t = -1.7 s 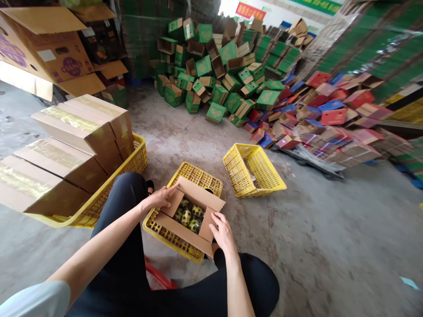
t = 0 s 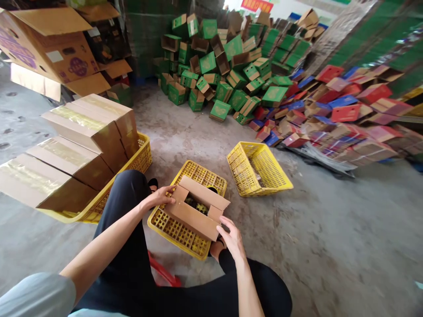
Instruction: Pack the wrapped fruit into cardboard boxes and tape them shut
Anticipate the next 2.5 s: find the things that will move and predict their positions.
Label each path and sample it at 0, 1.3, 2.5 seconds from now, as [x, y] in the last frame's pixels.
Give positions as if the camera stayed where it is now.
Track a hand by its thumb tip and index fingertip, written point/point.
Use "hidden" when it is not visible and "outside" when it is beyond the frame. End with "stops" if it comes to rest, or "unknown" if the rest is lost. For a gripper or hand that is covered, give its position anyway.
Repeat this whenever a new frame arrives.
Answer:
right hand: [219, 225]/[218, 218] [221, 218]/[225, 209] [220, 218]/[220, 214]

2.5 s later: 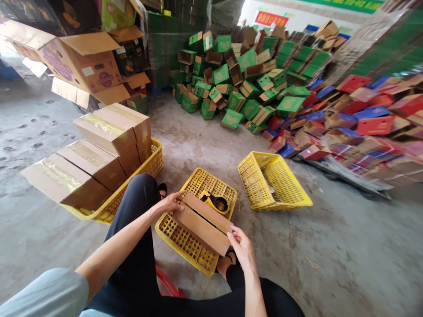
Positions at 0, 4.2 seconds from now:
left hand: [183, 209]/[186, 191] [193, 203]/[188, 194]
right hand: [229, 232]/[230, 227] [225, 219]/[233, 222]

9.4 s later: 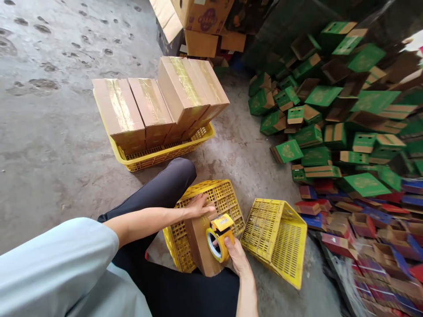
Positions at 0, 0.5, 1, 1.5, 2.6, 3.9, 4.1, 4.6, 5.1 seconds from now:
left hand: [216, 204]/[213, 198] [222, 213]/[215, 215] [216, 219]/[213, 216] [216, 216]/[213, 214] [216, 211]/[214, 211] [204, 192]/[200, 191] [200, 189]/[200, 191] [195, 187]/[196, 188] [194, 191]/[195, 192]
right hand: [226, 236]/[217, 244] [225, 235]/[216, 245] [224, 235]/[216, 245] [222, 234]/[215, 242] [222, 232]/[215, 242] [220, 234]/[218, 246] [220, 232]/[218, 245] [217, 226]/[217, 239] [216, 227]/[217, 239]

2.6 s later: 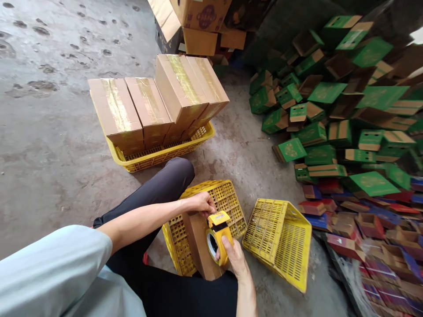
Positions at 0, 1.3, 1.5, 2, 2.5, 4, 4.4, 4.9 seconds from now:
left hand: [215, 213]/[213, 213] [203, 193]/[200, 193] [200, 190]/[199, 192] [195, 188]/[195, 190] [194, 192]/[194, 193] [196, 189]/[196, 191] stops
right hand: [222, 235]/[215, 246] [220, 238]/[218, 249] [220, 236]/[218, 248] [217, 229]/[217, 242] stops

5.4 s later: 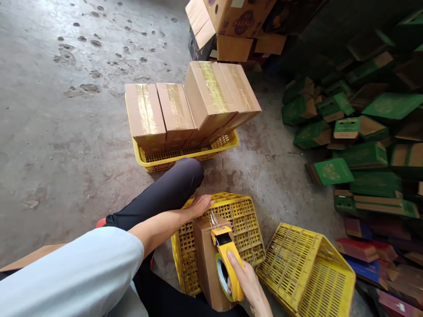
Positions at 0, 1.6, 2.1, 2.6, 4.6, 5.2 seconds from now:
small brown cardboard box: [212, 262] [212, 261] [211, 261] hidden hidden [219, 276]
yellow tape dispenser: [228, 262] [228, 263] [226, 263] [229, 268] [232, 289] [232, 292]
left hand: [212, 202]/[210, 204] [210, 211]/[213, 213] [218, 217]/[220, 216] unknown
right hand: [227, 250]/[229, 267] [227, 251]/[227, 268] [229, 251]/[228, 269] [229, 255]/[229, 271] [231, 275]/[230, 288] [229, 269]/[228, 290]

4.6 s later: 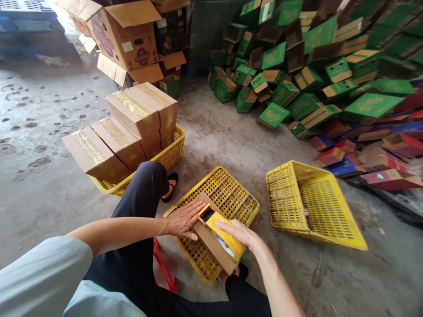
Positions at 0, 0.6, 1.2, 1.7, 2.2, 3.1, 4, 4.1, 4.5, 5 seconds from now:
yellow tape dispenser: [222, 232] [221, 234] [232, 249] [232, 251] [242, 264] [241, 265] [242, 271] [242, 271] [243, 276] [243, 276]
right hand: [215, 222]/[221, 234] [211, 219]/[218, 236] [224, 234]/[231, 251] [224, 235]/[230, 254] [236, 249]/[242, 270] [234, 251]/[238, 268] [235, 256]/[239, 275] [235, 257]/[240, 277] [237, 259]/[241, 278] [238, 260]/[241, 281]

